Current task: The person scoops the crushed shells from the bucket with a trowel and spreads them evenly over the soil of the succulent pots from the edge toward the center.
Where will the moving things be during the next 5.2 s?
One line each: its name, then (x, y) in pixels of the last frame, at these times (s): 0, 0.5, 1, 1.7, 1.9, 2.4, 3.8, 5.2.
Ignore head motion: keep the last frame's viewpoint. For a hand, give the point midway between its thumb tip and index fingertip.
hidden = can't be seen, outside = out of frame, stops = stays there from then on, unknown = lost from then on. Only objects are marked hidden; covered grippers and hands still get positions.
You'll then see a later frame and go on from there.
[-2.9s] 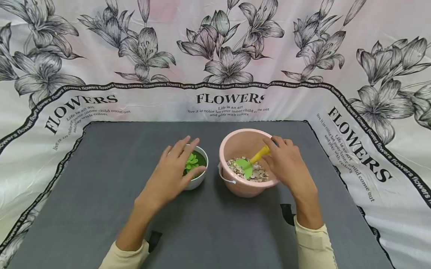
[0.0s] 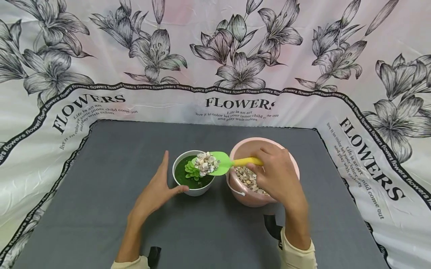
green trowel with yellow handle: (232, 163) (211, 169) (205, 168) (202, 167) (202, 167) (201, 168) (261, 155) (266, 174)
left hand: (183, 168) (188, 173) (190, 174) (189, 181) (187, 183) (188, 184) (188, 172) (246, 179)
right hand: (252, 163) (228, 167) (223, 167) (223, 166) (222, 166) (220, 167) (284, 158) (283, 172)

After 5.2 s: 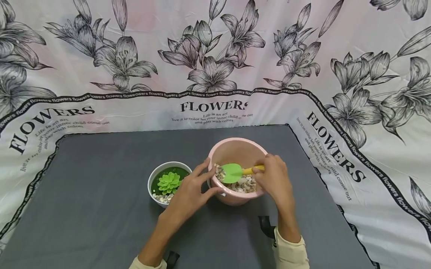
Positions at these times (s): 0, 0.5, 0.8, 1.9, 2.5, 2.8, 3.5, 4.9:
green trowel with yellow handle: (243, 172) (251, 166) (259, 165) (231, 163) (209, 166) (192, 175) (173, 176) (258, 160)
left hand: (223, 178) (218, 179) (218, 180) (178, 171) (165, 178) (163, 182) (163, 184) (198, 171)
right hand: (258, 168) (270, 162) (279, 163) (252, 160) (229, 162) (210, 169) (189, 176) (269, 158)

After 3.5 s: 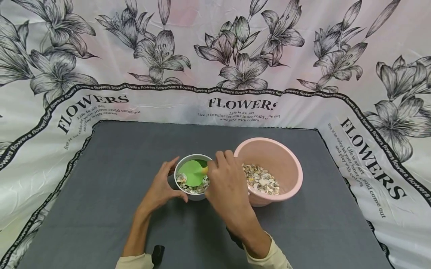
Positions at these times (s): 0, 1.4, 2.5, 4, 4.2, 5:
green trowel with yellow handle: (203, 171) (289, 164) (275, 173) (277, 168) (281, 170) (278, 166)
left hand: (189, 177) (227, 168) (250, 177) (248, 177) (249, 176) (237, 173)
right hand: (218, 173) (301, 163) (290, 171) (299, 162) (304, 164) (304, 163)

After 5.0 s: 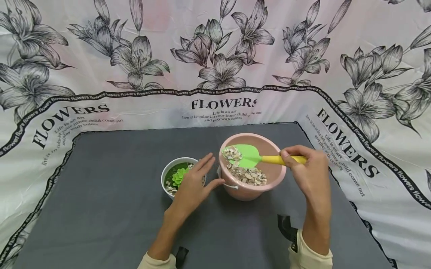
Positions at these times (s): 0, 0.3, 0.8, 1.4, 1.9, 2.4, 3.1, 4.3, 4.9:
green trowel with yellow handle: (261, 158) (240, 160) (211, 168) (191, 174) (189, 169) (186, 169) (187, 167) (265, 162) (256, 162)
left hand: (222, 169) (197, 168) (177, 177) (180, 180) (178, 185) (176, 183) (174, 186) (235, 169) (235, 174)
right hand: (284, 153) (262, 152) (230, 159) (201, 168) (198, 165) (195, 167) (200, 166) (273, 162) (268, 163)

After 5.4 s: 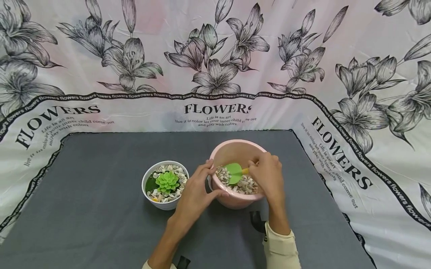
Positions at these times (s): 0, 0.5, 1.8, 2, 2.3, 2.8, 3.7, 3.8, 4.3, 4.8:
green trowel with yellow handle: (242, 172) (249, 170) (255, 168) (247, 168) (237, 168) (213, 168) (173, 179) (172, 178) (167, 174) (170, 170)
left hand: (225, 181) (225, 181) (217, 176) (206, 173) (191, 170) (170, 173) (159, 184) stops
right hand: (256, 167) (268, 163) (279, 162) (271, 162) (261, 160) (236, 158) (185, 170) stops

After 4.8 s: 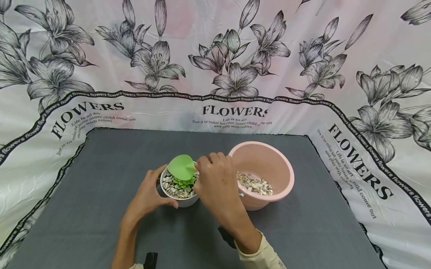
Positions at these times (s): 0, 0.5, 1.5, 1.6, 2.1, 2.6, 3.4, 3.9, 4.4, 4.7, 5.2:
green trowel with yellow handle: (193, 166) (231, 158) (271, 174) (271, 174) (261, 173) (265, 172) (275, 171) (261, 166) (236, 166) (221, 166) (200, 164)
left hand: (177, 183) (182, 175) (245, 181) (245, 180) (245, 181) (243, 177) (239, 175) (211, 168) (194, 168) (185, 172) (180, 180)
right hand: (206, 168) (252, 158) (283, 176) (284, 175) (277, 174) (284, 165) (300, 166) (283, 158) (257, 157) (240, 157) (209, 155)

